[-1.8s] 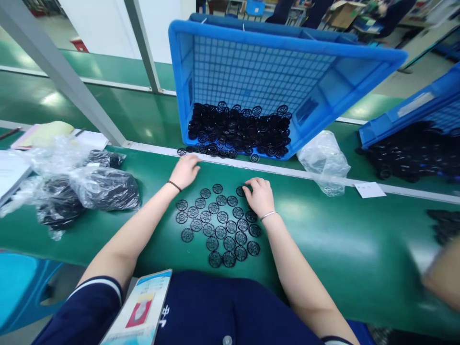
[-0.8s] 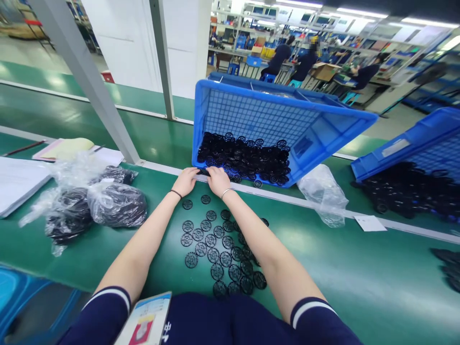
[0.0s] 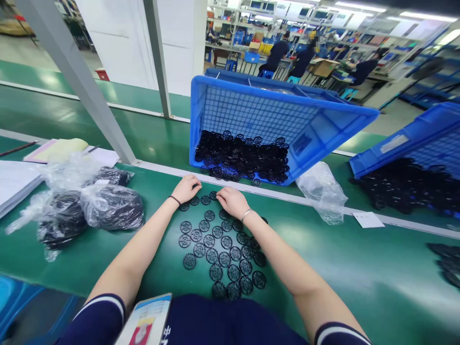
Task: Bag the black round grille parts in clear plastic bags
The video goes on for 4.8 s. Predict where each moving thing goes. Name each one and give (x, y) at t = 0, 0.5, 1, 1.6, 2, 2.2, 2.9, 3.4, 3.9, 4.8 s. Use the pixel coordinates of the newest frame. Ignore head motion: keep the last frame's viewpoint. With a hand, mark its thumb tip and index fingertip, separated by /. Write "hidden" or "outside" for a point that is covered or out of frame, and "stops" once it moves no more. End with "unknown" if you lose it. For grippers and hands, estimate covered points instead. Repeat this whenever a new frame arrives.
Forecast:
left hand: (201, 184)/(201, 185) (213, 167)/(211, 165) (206, 195)/(207, 196) (201, 168)/(199, 163) (196, 184)/(196, 180) (194, 192)/(193, 189) (208, 176)/(206, 175) (209, 183)/(210, 182) (212, 168)/(210, 167) (220, 168)/(219, 166)
right hand: (218, 195)/(216, 193) (221, 179)/(219, 174) (222, 199)/(215, 190) (217, 175)/(221, 174) (221, 190)/(222, 184) (220, 200)/(221, 197) (230, 183)/(227, 184) (231, 184)/(227, 181) (241, 179)/(238, 176) (239, 180)/(242, 173)

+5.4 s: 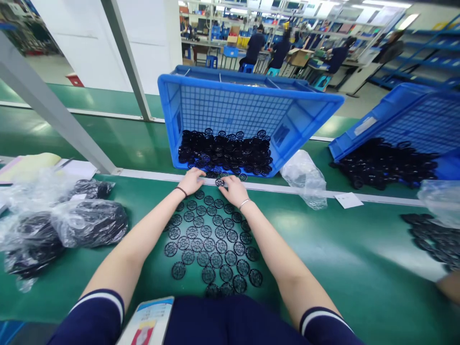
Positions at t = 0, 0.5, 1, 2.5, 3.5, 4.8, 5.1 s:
left hand: (202, 180)/(204, 176) (208, 176)/(206, 172) (211, 195)/(214, 188) (217, 174)/(221, 169) (204, 180)/(206, 183) (175, 196)/(173, 194) (176, 199)/(175, 195)
right hand: (221, 186)/(221, 180) (222, 182)/(219, 182) (222, 182)/(224, 184) (240, 176)/(246, 173) (255, 198)/(247, 193) (272, 215)/(269, 210) (262, 234)/(257, 221)

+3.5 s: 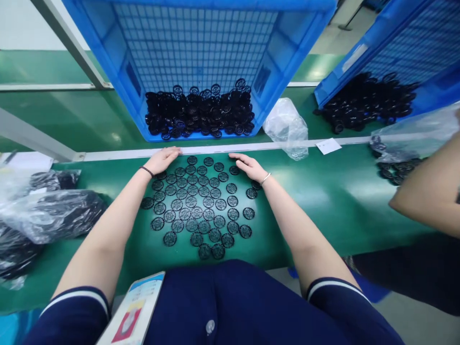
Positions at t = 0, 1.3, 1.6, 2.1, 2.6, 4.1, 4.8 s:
black round grille part: hidden (238, 187) (238, 187) (279, 174) stops
black round grille part: hidden (242, 198) (242, 198) (274, 185) (274, 181) stops
black round grille part: (252, 194) (252, 194) (252, 194) (252, 194) (266, 200) (284, 193) (284, 193)
black round grille part: (249, 213) (249, 213) (249, 213) (249, 213) (261, 205) (281, 203) (281, 203)
left hand: (180, 150)/(185, 154) (152, 173)/(151, 171) (154, 176)/(154, 172) (155, 177)/(155, 173) (156, 178)/(156, 174) stops
right hand: (236, 160)/(228, 156) (254, 173)/(252, 168) (245, 192)/(241, 181) (273, 189)/(275, 178) (264, 208)/(263, 197) (225, 187)/(219, 178) (217, 167)/(208, 162)

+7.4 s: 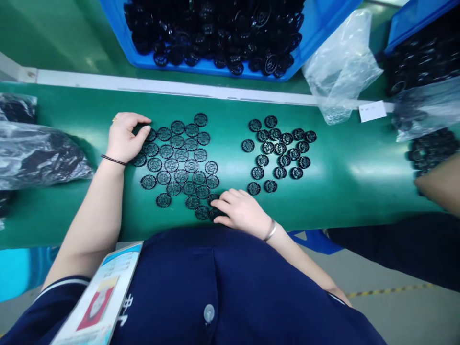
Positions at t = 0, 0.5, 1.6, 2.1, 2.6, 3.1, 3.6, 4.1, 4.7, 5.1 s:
left hand: (151, 124)/(150, 123) (149, 125)/(151, 123) (150, 127)/(153, 124) (150, 126)/(152, 125) (150, 127)/(153, 124) (150, 127)/(153, 125) (151, 126)/(153, 125) (148, 124)/(153, 126) (132, 117)/(149, 125) (132, 115)/(149, 124)
right hand: (218, 216)/(218, 203) (217, 183)/(217, 171) (203, 213)/(191, 201) (189, 187)/(192, 151) (198, 186)/(188, 173) (187, 205)/(175, 195) (177, 210)/(167, 202) (176, 213)/(165, 198) (189, 174)/(186, 154) (197, 163)/(197, 149)

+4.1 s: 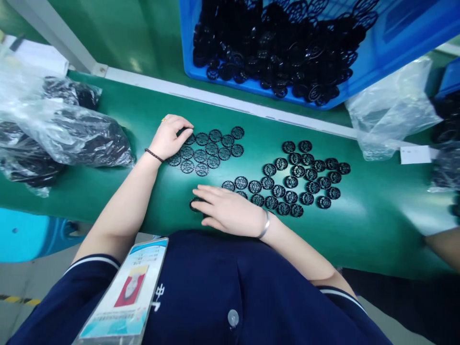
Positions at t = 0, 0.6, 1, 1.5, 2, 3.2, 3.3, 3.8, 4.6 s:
large clear plastic bag of bags: (390, 107) (390, 107) (390, 107) (390, 107) (390, 107) (390, 107) (390, 107) (396, 102) (379, 95)
left hand: (192, 127)/(192, 130) (183, 120)/(190, 128) (183, 118)/(190, 127) (185, 118)/(192, 127) (185, 118)/(192, 127) (176, 110)/(190, 123) (185, 118)/(197, 128) (220, 131)/(227, 133) (221, 133)/(224, 144)
right hand: (201, 217)/(192, 200) (220, 181)/(219, 162) (229, 172)/(231, 159) (224, 164)/(223, 149) (211, 168)/(209, 158) (192, 178)/(178, 164) (208, 182)/(197, 164) (380, 148)/(372, 141) (377, 94)/(383, 92)

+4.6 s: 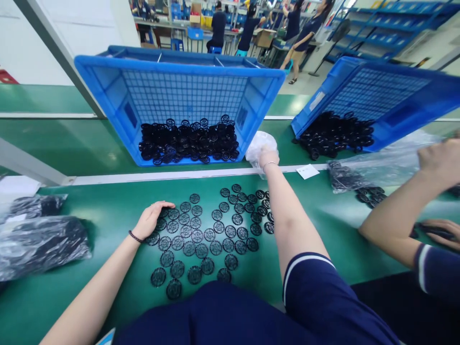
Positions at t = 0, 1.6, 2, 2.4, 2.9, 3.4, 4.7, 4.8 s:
large clear plastic bag of bags: (261, 150) (280, 163) (274, 173) stops
crumpled clear plastic bag: hidden hidden (190, 209) (208, 222) (187, 214) (194, 207) (152, 207) (166, 200)
small crumpled clear plastic bag: hidden hidden hidden hidden (205, 160) (196, 172) stops
right hand: (258, 151)/(262, 148) (290, 157)/(301, 147) (258, 172)/(263, 165) (208, 198)/(211, 183) (209, 168)/(224, 147) (205, 181)/(213, 169) (199, 182)/(189, 190) (194, 189)/(181, 194)

